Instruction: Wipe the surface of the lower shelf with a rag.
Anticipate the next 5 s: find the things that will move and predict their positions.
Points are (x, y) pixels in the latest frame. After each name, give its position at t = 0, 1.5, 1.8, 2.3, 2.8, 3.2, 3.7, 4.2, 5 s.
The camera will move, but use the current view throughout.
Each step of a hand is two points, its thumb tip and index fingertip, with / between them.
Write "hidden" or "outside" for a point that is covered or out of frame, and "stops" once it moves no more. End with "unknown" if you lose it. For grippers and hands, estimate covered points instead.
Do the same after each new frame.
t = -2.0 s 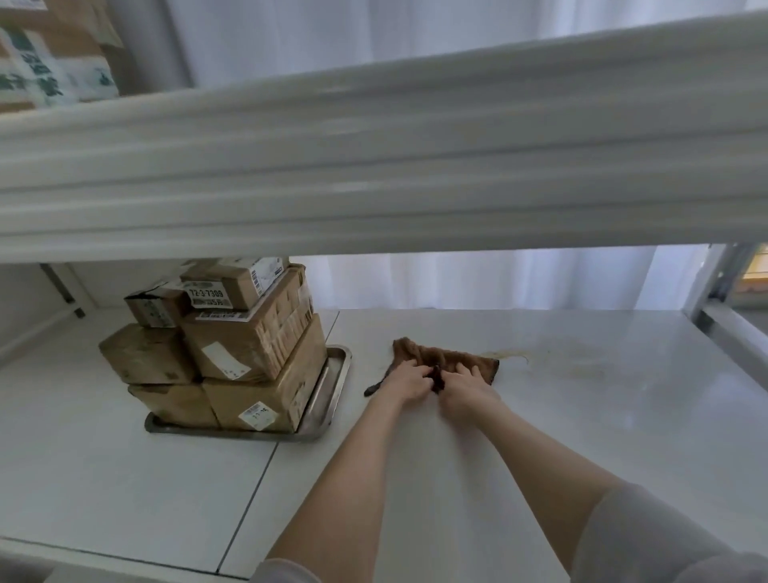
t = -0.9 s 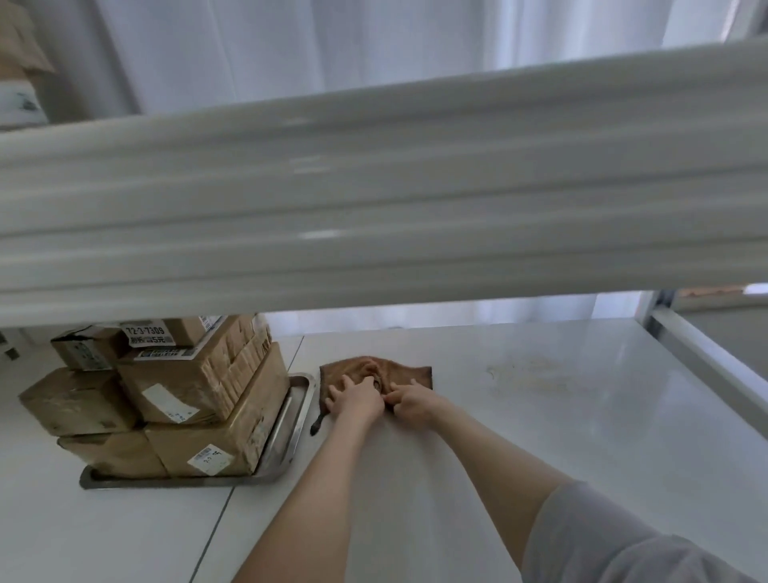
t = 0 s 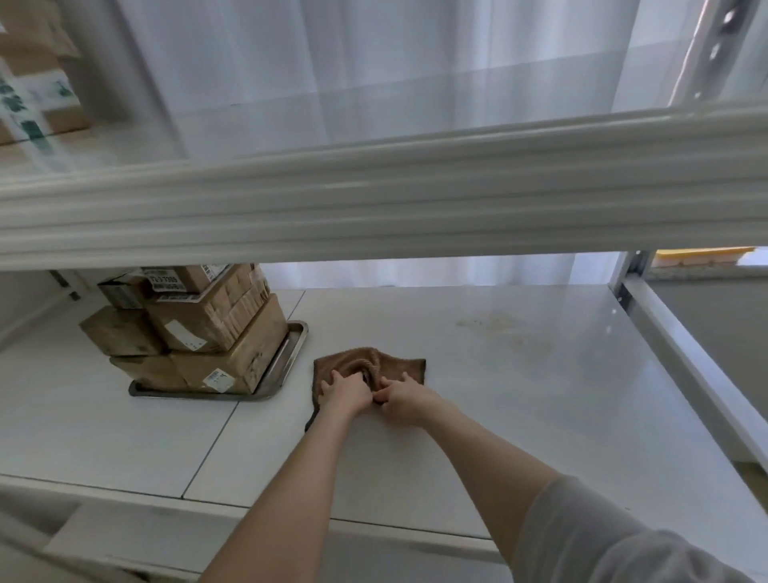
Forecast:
brown rag: (366, 369) (590, 366) (503, 340) (564, 337) (532, 367) (545, 381) (529, 423) (603, 473) outside
left hand: (356, 389)/(359, 382) (577, 400)/(580, 386) (480, 365)/(478, 351) (547, 360)/(545, 346) (501, 394)/(519, 391) (518, 405)/(517, 388) (484, 461)/(494, 431) (581, 517)/(590, 495) (393, 552)/(396, 579)
right hand: (386, 404)/(371, 394) (588, 381)/(588, 369) (512, 356)/(511, 350) (574, 349)/(577, 338) (533, 391)/(520, 379) (559, 401)/(561, 390) (550, 441)/(548, 431) (631, 506)/(629, 481) outside/(435, 579)

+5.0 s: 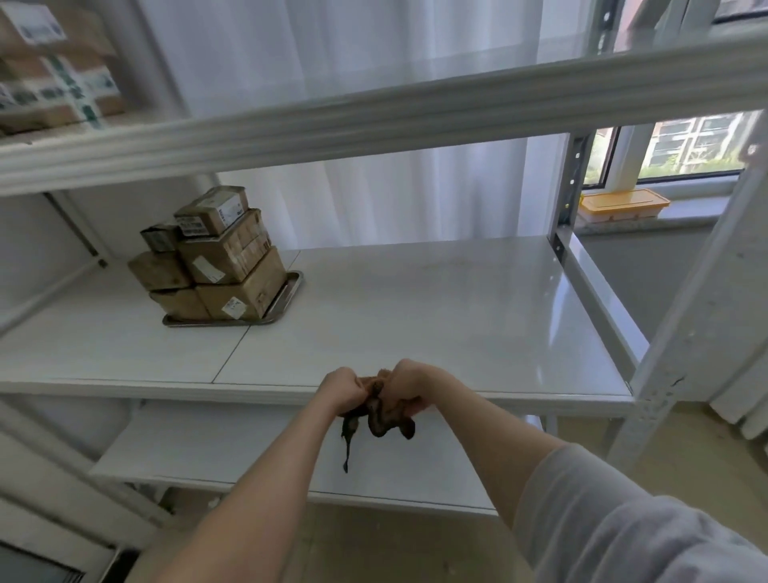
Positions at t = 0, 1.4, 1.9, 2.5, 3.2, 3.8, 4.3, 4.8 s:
brown rag: (378, 412) (420, 310) (420, 309) (425, 303) (421, 284) (406, 309) (382, 301) (311, 293)
left hand: (361, 395)/(361, 406) (425, 274)/(416, 275) (419, 277)/(419, 279) (421, 270)/(422, 275) (375, 255)/(377, 251) (357, 305)/(360, 310) (365, 319)/(379, 308) (306, 309)/(307, 308)
right hand: (388, 410)/(387, 405) (420, 269)/(426, 292) (424, 270)/(423, 276) (438, 272)/(435, 274) (471, 261)/(467, 263) (444, 293)/(442, 299) (380, 307)/(392, 297) (310, 309)/(305, 296)

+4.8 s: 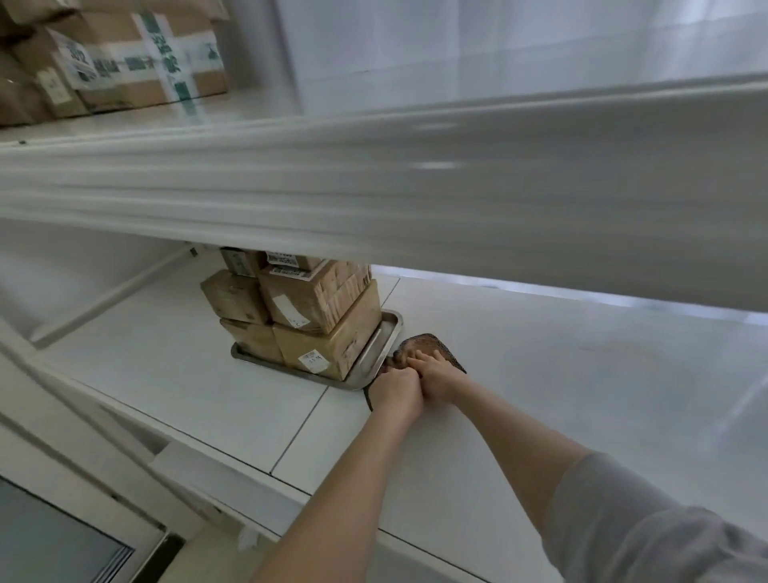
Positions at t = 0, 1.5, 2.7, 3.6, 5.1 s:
brown rag: (414, 357) (399, 418) (547, 449) (486, 430) (358, 470)
left hand: (405, 383)/(405, 375) (393, 450)/(393, 421) (509, 479)/(527, 455) (461, 454)/(476, 435) (340, 485)/(352, 478)
right hand: (410, 382)/(404, 356) (417, 435)/(411, 418) (568, 469)/(565, 459) (519, 457)/(512, 420) (381, 503)/(379, 483)

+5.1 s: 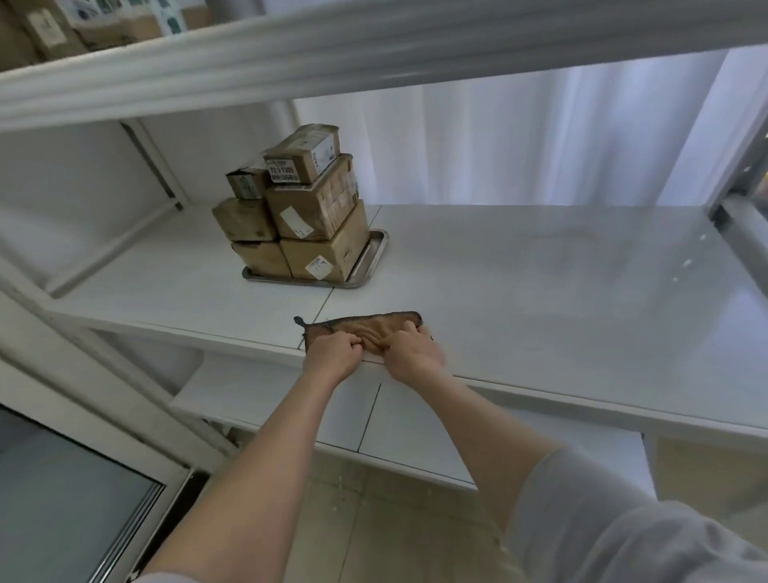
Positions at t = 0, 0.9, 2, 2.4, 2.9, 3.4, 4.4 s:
brown rag: (368, 332) (696, 330) (652, 261) (595, 243) (526, 233) (640, 236) (573, 229)
left hand: (356, 342)/(363, 343) (672, 349)/(682, 346) (633, 281)/(647, 278) (561, 260)/(569, 257) (495, 241)/(493, 245) (599, 260)/(626, 255) (527, 241)/(519, 228)
right hand: (389, 346)/(385, 340) (725, 337)/(743, 333) (670, 271)/(680, 264) (630, 248)/(627, 245) (542, 246)/(539, 245) (632, 246)/(648, 244) (534, 247)/(551, 229)

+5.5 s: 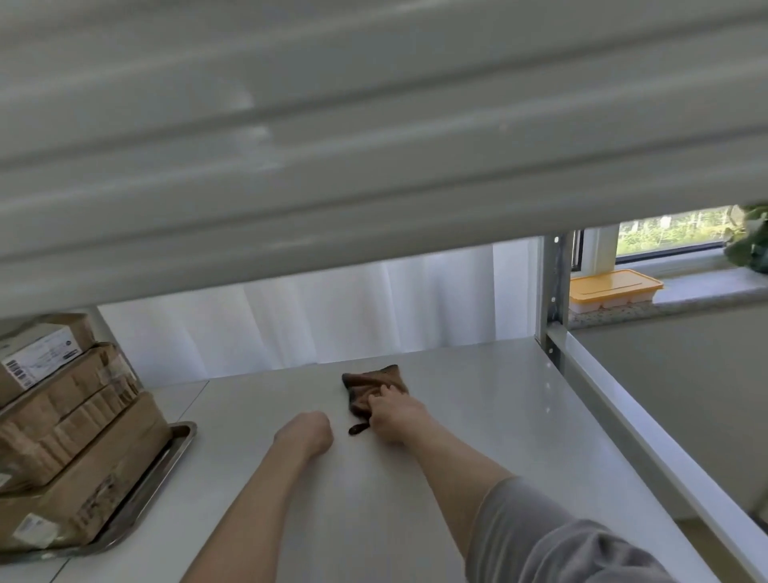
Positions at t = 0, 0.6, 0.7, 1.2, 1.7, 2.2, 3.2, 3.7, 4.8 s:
brown rag: (374, 389) (419, 411) (390, 428) (485, 441) (328, 440) (494, 402) (324, 400) (330, 387) (223, 455)
left hand: (314, 431)/(318, 436) (338, 454)/(342, 455) (350, 467)/(348, 464) (305, 470)/(315, 444) (277, 438)/(286, 430) (317, 435)/(321, 432) (207, 452)/(226, 443) (205, 449)/(222, 442) (145, 487)/(160, 484)
right hand: (377, 409)/(376, 397) (386, 445)/(404, 419) (366, 470)/(377, 455) (484, 443)/(496, 416) (315, 450)/(314, 435) (481, 414)/(507, 396) (317, 410)/(310, 397) (308, 400)/(307, 387) (178, 492)/(187, 474)

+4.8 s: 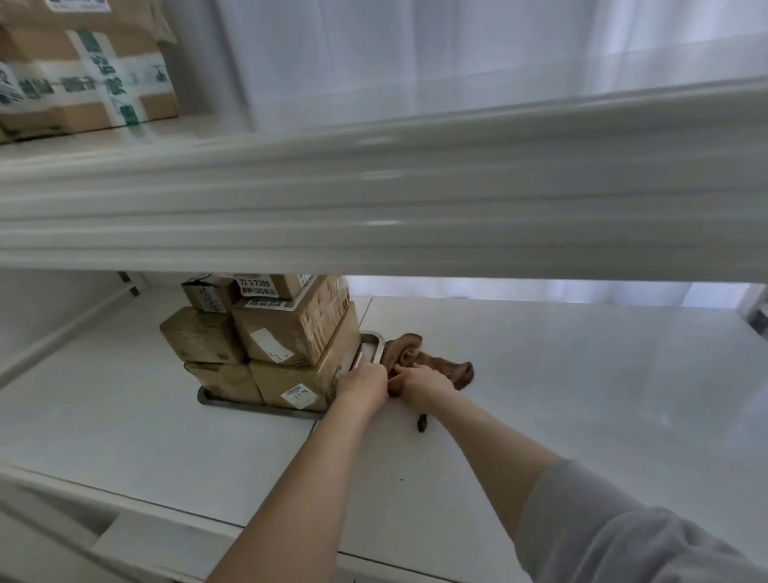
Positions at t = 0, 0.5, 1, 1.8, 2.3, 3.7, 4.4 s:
brown rag: (420, 367) (537, 376) (607, 395) (501, 387) (415, 434) (308, 481) (471, 576)
left hand: (372, 381)/(374, 380) (385, 397)/(388, 388) (376, 406)/(381, 393) (364, 414)/(374, 400) (328, 457)/(337, 446) (271, 484)/(294, 456) (449, 558)/(450, 567)
right hand: (390, 389)/(386, 376) (531, 391)/(505, 372) (584, 413)/(566, 382) (489, 408)/(479, 382) (420, 459)/(383, 444) (284, 527)/(284, 492) (493, 577)/(455, 573)

